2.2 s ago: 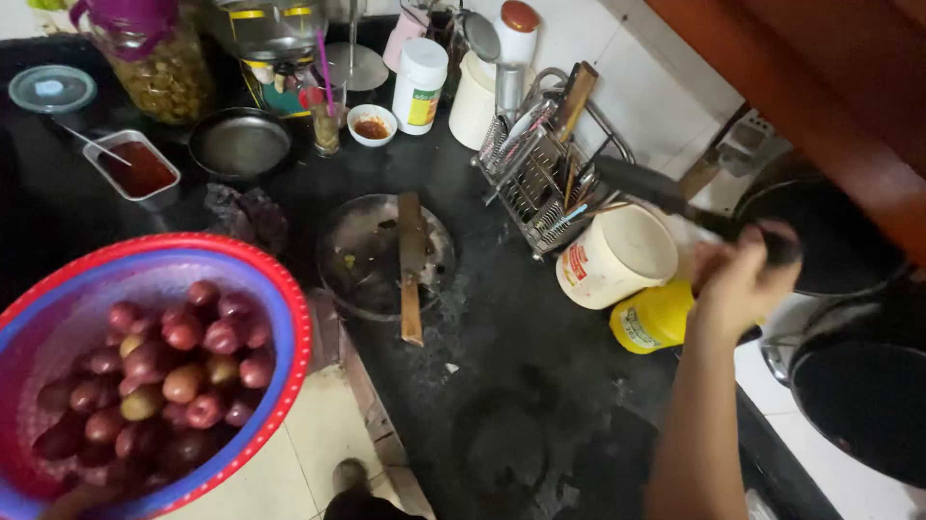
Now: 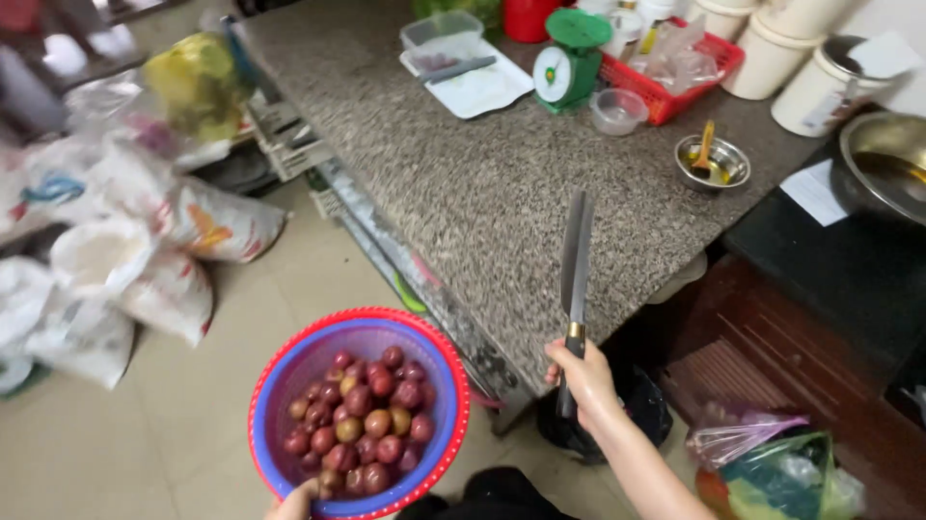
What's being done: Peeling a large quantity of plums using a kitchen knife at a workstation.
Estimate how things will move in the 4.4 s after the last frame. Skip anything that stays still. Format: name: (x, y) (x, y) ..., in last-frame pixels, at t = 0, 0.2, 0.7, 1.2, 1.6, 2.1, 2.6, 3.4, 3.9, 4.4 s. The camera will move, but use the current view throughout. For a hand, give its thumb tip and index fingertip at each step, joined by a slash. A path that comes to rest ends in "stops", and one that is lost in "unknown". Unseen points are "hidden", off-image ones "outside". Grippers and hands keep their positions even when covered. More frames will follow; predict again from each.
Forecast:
black-handled kitchen knife: (576, 300) (550, 253) (581, 217) (625, 200) (612, 215) (605, 200) (621, 193) (600, 187) stops
blue colander of plums: (359, 413) (386, 299) (487, 226) (544, 197) (541, 208) (540, 189) (532, 199) stops
red plastic basin: (362, 413) (390, 297) (491, 226) (546, 198) (542, 209) (540, 190) (534, 200) stops
white floral tray: (469, 77) (469, 77) (469, 77) (469, 77) (424, 87) (419, 106) (423, 122) (409, 107) (415, 68) (415, 68)
clear rectangular container with a few plums: (441, 42) (441, 42) (441, 42) (441, 42) (401, 46) (415, 62) (418, 61) (418, 75) (418, 65) (415, 43)
long grey knife sheath: (457, 69) (457, 69) (457, 69) (457, 69) (416, 82) (429, 94) (418, 118) (418, 130) (454, 120) (384, 61)
small white paper sheet: hidden hidden (473, 63) (473, 63) (425, 67) (429, 78) (544, 14) hidden hidden hidden
left hand: (325, 465)/(326, 441) (341, 344)/(346, 336) (436, 224)/(443, 226) (429, 116)/(430, 107) (420, 148)/(418, 147) (441, 142)/(459, 108) (553, 21)/(556, 28) (407, 156)/(414, 140) (431, 117)/(428, 118) (377, 63)/(389, 70)
right hand: (549, 349)/(552, 350) (523, 290)/(525, 293) (553, 239)/(558, 241) (577, 219)/(587, 221) (568, 221)/(576, 231) (557, 205)/(567, 221) (569, 202)/(580, 221) (553, 203)/(564, 215) stops

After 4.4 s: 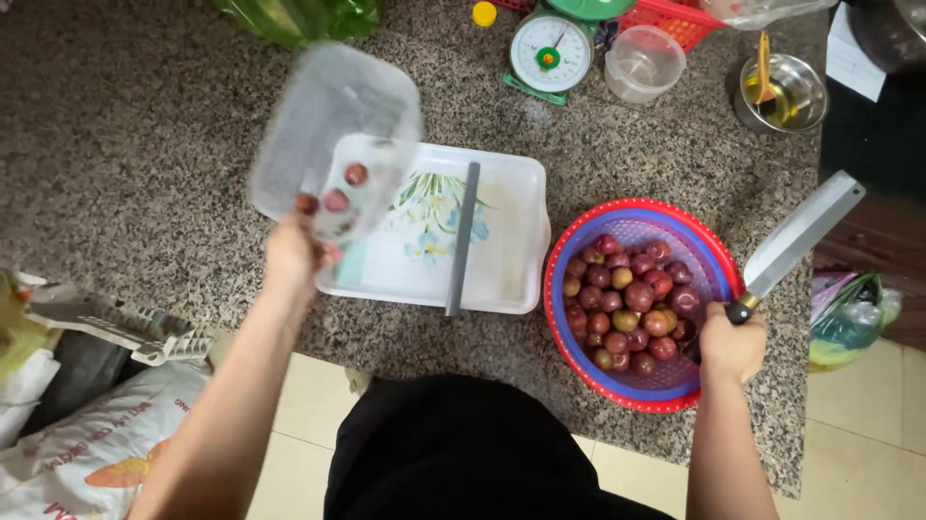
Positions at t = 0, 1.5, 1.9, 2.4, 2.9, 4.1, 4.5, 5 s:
black-handled kitchen knife: (771, 266) (775, 265) (793, 270) (809, 288) (809, 292) (848, 323) (771, 317) (841, 360)
blue colander of plums: (642, 303) (642, 299) (640, 298) (632, 304) (635, 305) (419, 227) (453, 246) (453, 246)
red plastic basin: (645, 305) (647, 299) (648, 297) (645, 302) (644, 307) (653, 305) (653, 314) (665, 308)
white floral tray: (431, 225) (431, 225) (438, 222) (437, 250) stops
clear rectangular container with a few plums: (336, 142) (341, 187) stops
left hand: (294, 211)/(316, 207) (317, 233)/(301, 205) (355, 263)/(349, 230) (565, 283)/(550, 246) (582, 292)/(556, 250) (359, 267)/(344, 248) (440, 291)/(410, 249) (580, 377)/(588, 368)
right hand: (713, 305)/(730, 313) (713, 305)/(735, 314) (726, 311)/(745, 315) (738, 322)/(744, 330) (738, 326)/(740, 332) (780, 341)/(805, 345) (735, 314)/(735, 295) (781, 354)/(780, 333)

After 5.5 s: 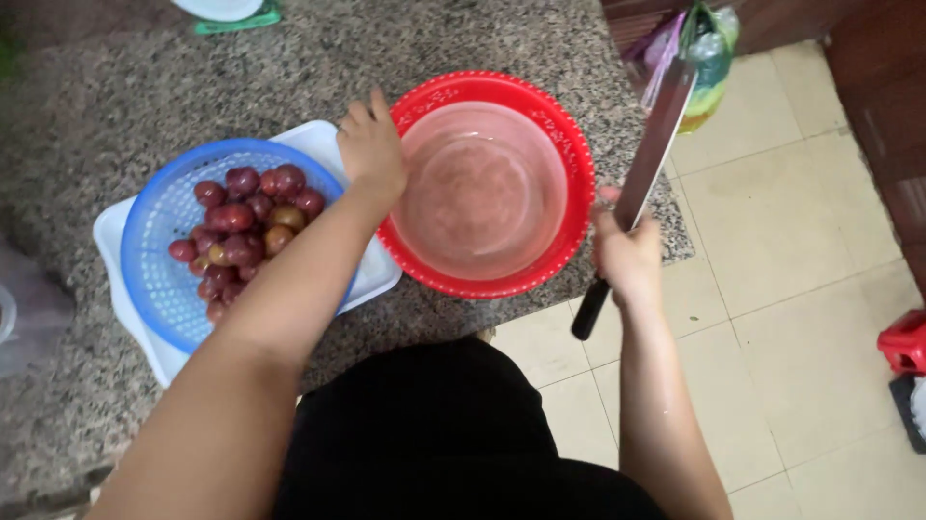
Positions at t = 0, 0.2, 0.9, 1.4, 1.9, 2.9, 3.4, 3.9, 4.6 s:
black-handled kitchen knife: (637, 195) (636, 201) (635, 197) (575, 185) (422, 195) (369, 276) (280, 275) (309, 272) (307, 252)
red plastic basin: (483, 185) (481, 182) (466, 190) (466, 208) (447, 204) (384, 222) stops
dark red plum: hidden hidden hidden hidden hidden (253, 226) (259, 235) (284, 228) (294, 219)
left hand: (395, 149)/(373, 93) (381, 132)/(374, 105) (338, 83)/(305, 25) (300, 124)/(303, 67) (218, 278)/(220, 257) (240, 239)/(265, 226) (252, 249)/(271, 225) (284, 248)/(295, 218) (297, 241)/(303, 207)
right hand: (599, 208)/(601, 195) (597, 210)/(598, 198) (598, 208)/(599, 196) (544, 197)/(535, 185) (399, 210)/(392, 202) (357, 235)/(362, 198) (271, 285)/(290, 213) (299, 275)/(311, 211) (303, 242)/(308, 205)

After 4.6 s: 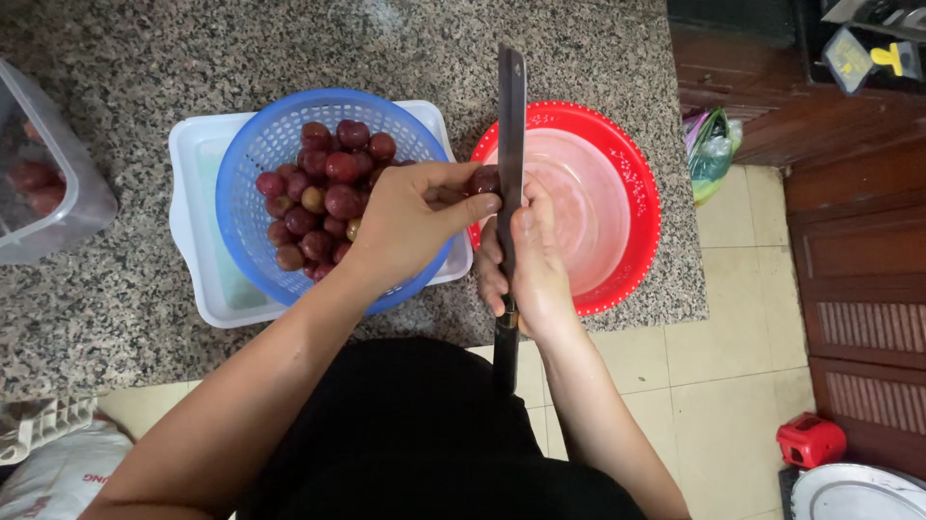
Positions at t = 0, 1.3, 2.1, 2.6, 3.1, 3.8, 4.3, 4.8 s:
black-handled kitchen knife: (509, 217) (511, 231) (519, 226) (512, 232) (516, 221) (531, 221) (512, 230) (508, 233)
dark red plum: (486, 185) (509, 190) (506, 187) (505, 188) (500, 188) (473, 171) (485, 173) (487, 180)
left hand: (489, 205)/(492, 175) (483, 181)/(507, 199) (498, 219)/(501, 162) (494, 211)/(497, 172) (493, 217)/(495, 163) (455, 179)/(469, 158) (475, 183)/(491, 172) (483, 194)/(488, 171)
right hand: (529, 207)/(507, 175) (507, 241)/(536, 169) (522, 230)/(531, 169) (518, 241)/(534, 167) (527, 238)/(530, 168) (560, 210)/(515, 207) (529, 216)/(515, 171) (524, 223)/(518, 176)

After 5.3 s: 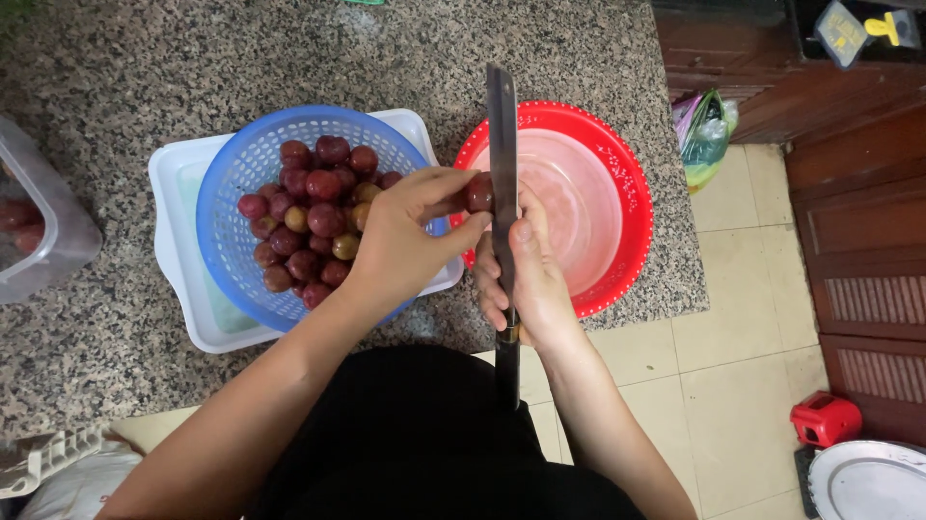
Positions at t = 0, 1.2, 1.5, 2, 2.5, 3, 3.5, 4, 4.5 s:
left hand: (481, 218)/(482, 178) (478, 220)/(474, 165) (480, 229)/(480, 171) (475, 220)/(473, 173) (475, 228)/(478, 179) (468, 208)/(477, 182) (465, 204)/(467, 155) (467, 219)/(468, 157) (465, 218)/(464, 166)
right hand: (527, 219)/(502, 177) (512, 244)/(510, 170) (518, 238)/(513, 169) (501, 248)/(511, 170) (528, 246)/(502, 171) (525, 249)/(501, 167) (517, 254)/(492, 162) (513, 243)/(487, 171) (509, 240)/(481, 181)

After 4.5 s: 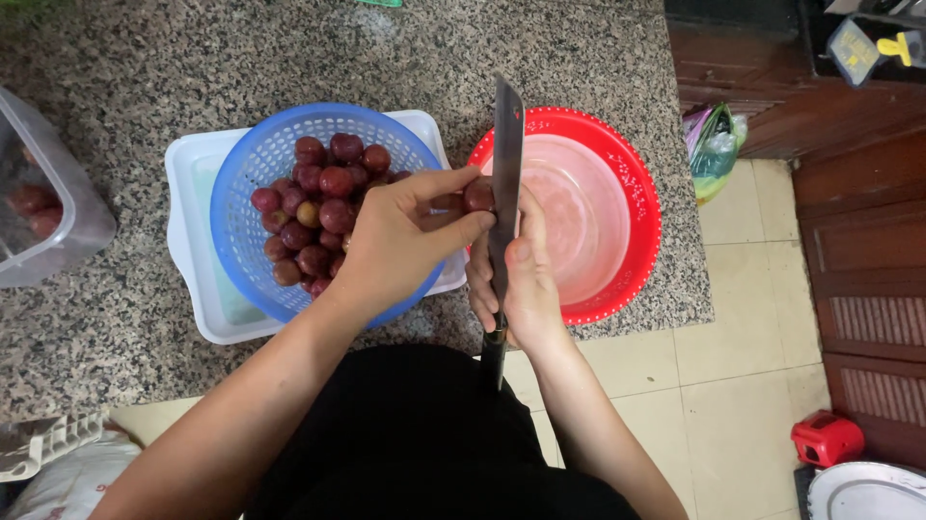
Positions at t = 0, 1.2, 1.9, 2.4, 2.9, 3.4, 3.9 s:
black-handled kitchen knife: (503, 231) (556, 250) (515, 234) (516, 237) (525, 234) stops
left hand: (480, 220)/(481, 169) (471, 209)/(481, 163) (483, 204)/(483, 166) (487, 214)/(480, 170) (494, 234)/(495, 182) (491, 236)/(503, 189) (495, 224)/(494, 165)
right hand: (524, 243)/(497, 184) (577, 241)/(545, 202) (537, 242)/(519, 182) (537, 241)/(515, 190) (551, 231)/(509, 216) (555, 232)/(500, 239) (554, 247)/(504, 259)

